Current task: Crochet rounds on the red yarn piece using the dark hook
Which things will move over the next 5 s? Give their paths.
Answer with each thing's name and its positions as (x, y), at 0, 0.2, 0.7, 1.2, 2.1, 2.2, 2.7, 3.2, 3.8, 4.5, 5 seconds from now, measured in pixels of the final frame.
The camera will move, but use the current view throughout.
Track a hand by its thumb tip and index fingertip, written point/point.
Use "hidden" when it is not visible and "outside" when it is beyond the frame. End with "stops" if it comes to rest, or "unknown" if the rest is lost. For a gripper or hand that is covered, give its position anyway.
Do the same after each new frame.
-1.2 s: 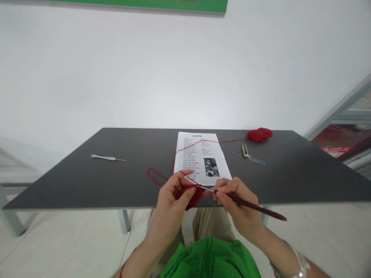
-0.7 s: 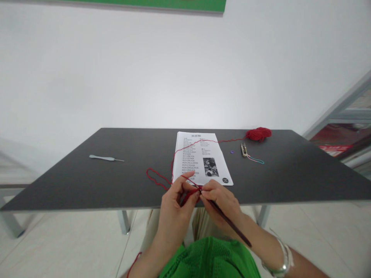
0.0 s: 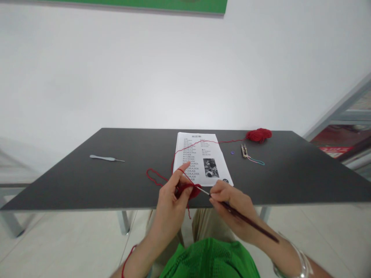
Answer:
dark-handled crochet hook: (235, 212) (226, 183) (228, 193) (238, 190) (244, 204) (245, 205) (228, 179) (226, 183) (230, 212) (239, 203) (221, 213)
red crocheted piece: (189, 192) (194, 193) (193, 201) (188, 205) (186, 208) (187, 208) (189, 201) (192, 198) (194, 196) (191, 197) (191, 200)
left hand: (191, 186)/(192, 165) (196, 187)/(192, 166) (199, 189)/(194, 169) (197, 195)/(200, 175) (196, 197)/(201, 177) (196, 197)/(201, 177) (199, 194)/(202, 175) (202, 190)/(198, 173) (202, 188)/(197, 170) (200, 186)/(193, 170) (202, 191)/(197, 171)
right hand: (213, 197)/(215, 208) (212, 184)/(217, 188) (211, 190)/(212, 192) (219, 194)/(221, 194) (222, 203)/(225, 211) (222, 202)/(225, 210) (220, 183)/(224, 184) (215, 182)/(219, 184) (213, 199)/(215, 202) (215, 193)/(218, 199) (207, 201)/(201, 208)

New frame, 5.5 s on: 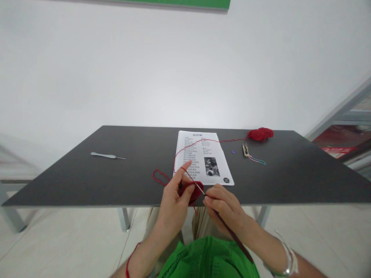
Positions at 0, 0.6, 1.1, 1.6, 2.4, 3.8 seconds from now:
dark-handled crochet hook: (221, 220) (226, 192) (230, 193) (241, 194) (225, 183) (220, 212)
red crocheted piece: (192, 192) (194, 197) (192, 200) (189, 204) (193, 196) (193, 202)
left hand: (196, 185)/(194, 165) (203, 188)/(197, 168) (198, 189)/(196, 169) (198, 195)/(201, 174) (200, 189)/(198, 171) (203, 190)/(199, 171)
right hand: (206, 204)/(201, 211) (211, 189)/(214, 192) (212, 191)/(215, 191) (220, 197)/(223, 199) (213, 182)/(216, 183) (203, 200)/(198, 208)

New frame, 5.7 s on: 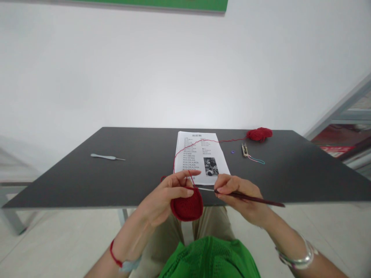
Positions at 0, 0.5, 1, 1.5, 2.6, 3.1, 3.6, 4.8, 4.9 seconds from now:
dark-handled crochet hook: (241, 197) (224, 180) (229, 185) (237, 200) (227, 217) (221, 188) (228, 195) (229, 187) (229, 186)
red crocheted piece: (187, 204) (190, 198) (191, 200) (192, 198) (190, 194) (193, 199) (190, 201) (193, 197) (192, 198)
left hand: (196, 194)/(200, 174) (199, 191)/(202, 175) (199, 188)/(197, 170) (200, 187)/(195, 171) (196, 187)/(195, 166) (202, 188)/(197, 167) (197, 188)/(195, 168) (201, 190)/(198, 173) (201, 190)/(198, 173)
right hand: (218, 197)/(222, 201) (216, 182)/(220, 183) (218, 185)/(221, 187) (214, 193)/(218, 199) (211, 203)/(208, 213) (208, 186)/(213, 190) (208, 192)/(211, 193) (214, 185)/(218, 187) (216, 187)/(220, 188)

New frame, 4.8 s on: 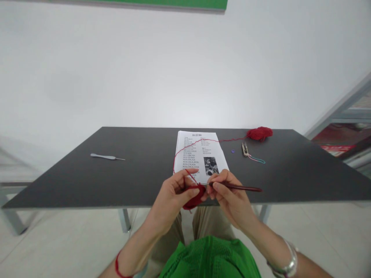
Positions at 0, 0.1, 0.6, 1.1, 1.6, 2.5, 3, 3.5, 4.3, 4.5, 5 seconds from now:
dark-handled crochet hook: (230, 186) (230, 186) (239, 197) (220, 214) (227, 213) (222, 211) (236, 195) (238, 212) (237, 212) (242, 208) (231, 213)
red crocheted piece: (193, 197) (193, 198) (193, 200) (195, 205) (190, 194) (194, 200) (188, 203) (188, 205) (190, 204) (188, 207) (195, 209)
left hand: (201, 189)/(198, 172) (201, 189)/(198, 172) (200, 187)/(196, 173) (204, 193)/(199, 174) (197, 186)/(195, 166) (203, 188)/(200, 169) (198, 192)/(199, 170) (196, 195)/(200, 171) (198, 194)/(201, 168) (196, 196)/(201, 172) (202, 194)/(199, 166)
right hand: (215, 184)/(218, 186) (217, 186)/(221, 188) (216, 192)/(219, 196) (206, 201)/(200, 210) (210, 198)/(208, 208) (206, 199)/(203, 205) (216, 195)/(219, 198) (217, 203)/(217, 212) (217, 203)/(215, 209) (220, 202)/(220, 209) (211, 201)/(209, 206)

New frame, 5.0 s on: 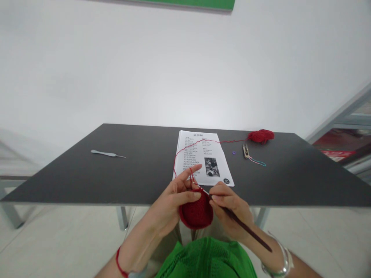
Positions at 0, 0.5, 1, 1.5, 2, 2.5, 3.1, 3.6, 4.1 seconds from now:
dark-handled crochet hook: (233, 216) (243, 221) (250, 209) (249, 207) (225, 186) (236, 190) (233, 219) (218, 217) (232, 219)
red crocheted piece: (196, 210) (193, 209) (187, 214) (186, 215) (194, 200) (194, 202) (192, 196) (195, 204) (191, 195)
left hand: (203, 196)/(200, 167) (201, 196)/(202, 168) (198, 203)/(206, 176) (197, 205)/(206, 180) (203, 192)/(201, 171) (200, 189)/(198, 171) (197, 186)/(197, 170) (204, 192)/(200, 173) (197, 187)/(194, 166)
right hand: (213, 203)/(211, 208) (222, 207)/(219, 214) (224, 206)/(227, 213) (225, 208)/(228, 214) (215, 184)/(220, 187) (218, 189)/(223, 191) (213, 199)/(214, 207) (205, 202)/(198, 212) (214, 203)/(213, 214)

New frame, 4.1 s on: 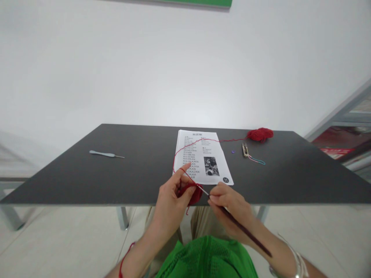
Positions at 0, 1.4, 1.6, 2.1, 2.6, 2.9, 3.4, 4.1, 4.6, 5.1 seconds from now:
dark-handled crochet hook: (231, 218) (243, 201) (243, 198) (229, 190) (238, 199) (237, 212) (218, 216) (235, 206) (241, 201) (233, 201)
red crocheted piece: (190, 194) (186, 209) (185, 212) (191, 201) (191, 201) (191, 199) (194, 205) (189, 196) (188, 194) (194, 200)
left hand: (196, 186)/(193, 165) (197, 197)/(199, 173) (196, 201)/(203, 177) (200, 191)/(197, 169) (200, 192)/(195, 170) (198, 189)/(193, 170) (205, 195)/(199, 174) (197, 188)/(193, 167) (194, 190)/(199, 176) (203, 190)/(198, 172)
right hand: (212, 201)/(211, 213) (218, 201)/(221, 206) (222, 203)/(226, 206) (215, 188)/(219, 190) (216, 194)/(220, 199) (215, 199)/(218, 206) (205, 202)/(200, 211) (215, 199)/(215, 204) (220, 195)/(222, 200) (211, 198)/(215, 198)

